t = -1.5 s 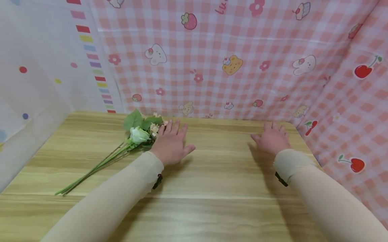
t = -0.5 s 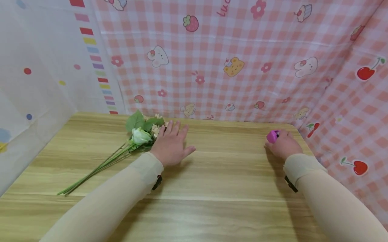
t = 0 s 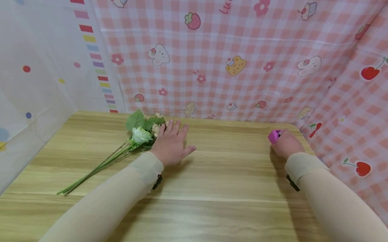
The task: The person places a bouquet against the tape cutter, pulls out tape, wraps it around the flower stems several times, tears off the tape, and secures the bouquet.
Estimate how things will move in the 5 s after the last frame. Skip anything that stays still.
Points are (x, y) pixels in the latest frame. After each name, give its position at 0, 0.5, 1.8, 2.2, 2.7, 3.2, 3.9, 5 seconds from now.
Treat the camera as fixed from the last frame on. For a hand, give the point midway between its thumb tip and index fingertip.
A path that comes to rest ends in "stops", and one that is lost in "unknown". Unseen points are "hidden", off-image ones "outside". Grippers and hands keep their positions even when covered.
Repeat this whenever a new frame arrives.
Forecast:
pink tape dispenser: (276, 138) (276, 138) (263, 135) (245, 136) (226, 143) (213, 149) (201, 157) (195, 162)
right hand: (273, 140) (276, 140) (263, 136) (245, 134) (227, 139) (214, 145) (202, 151) (196, 156)

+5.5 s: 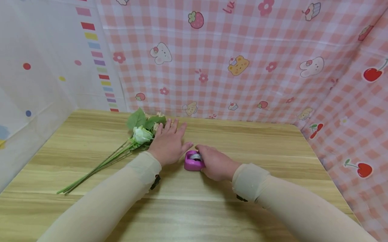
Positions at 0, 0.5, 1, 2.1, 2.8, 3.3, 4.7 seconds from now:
right hand: (197, 156) (197, 157) (196, 157) (200, 157) (217, 150) unknown

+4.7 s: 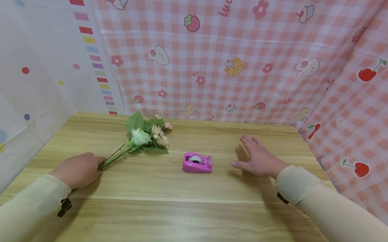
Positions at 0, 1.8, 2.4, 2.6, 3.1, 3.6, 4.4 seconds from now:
flower bouquet: (134, 144) (138, 139) (139, 137) (139, 137) (146, 127) (171, 124) (221, 136)
left hand: (106, 165) (109, 162) (110, 162) (112, 161) (119, 157) (148, 153) (195, 166)

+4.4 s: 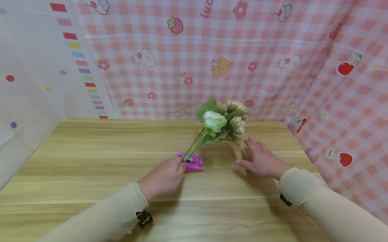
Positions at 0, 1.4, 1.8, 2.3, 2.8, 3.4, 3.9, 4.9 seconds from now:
flower bouquet: (208, 134) (221, 152) (221, 154) (224, 148) stops
left hand: (185, 165) (199, 180) (199, 181) (201, 175) stops
right hand: (238, 149) (251, 143) (234, 144) (204, 153) (197, 158) stops

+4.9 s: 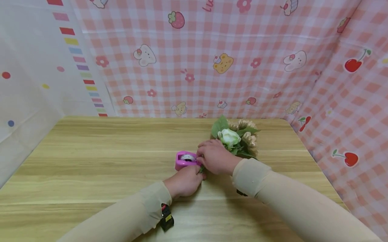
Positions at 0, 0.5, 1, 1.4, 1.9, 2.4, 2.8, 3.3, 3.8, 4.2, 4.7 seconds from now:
flower bouquet: (226, 145) (226, 145) (227, 145) (227, 145) (227, 145) (227, 144) (228, 144) (227, 144) (226, 141) (221, 139) (221, 139)
right hand: (196, 159) (196, 157) (196, 156) (196, 156) (198, 157) (203, 157) (205, 156) (203, 156) (205, 154) stops

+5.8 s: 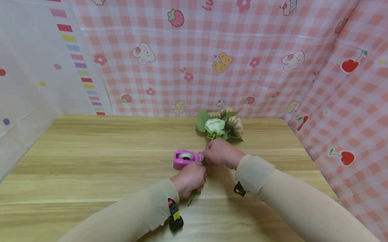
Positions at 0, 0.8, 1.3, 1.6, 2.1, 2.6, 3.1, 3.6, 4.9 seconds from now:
right hand: (204, 155) (206, 159) (207, 161) (208, 161) (208, 162) (207, 162) (211, 162) (210, 162) (202, 161)

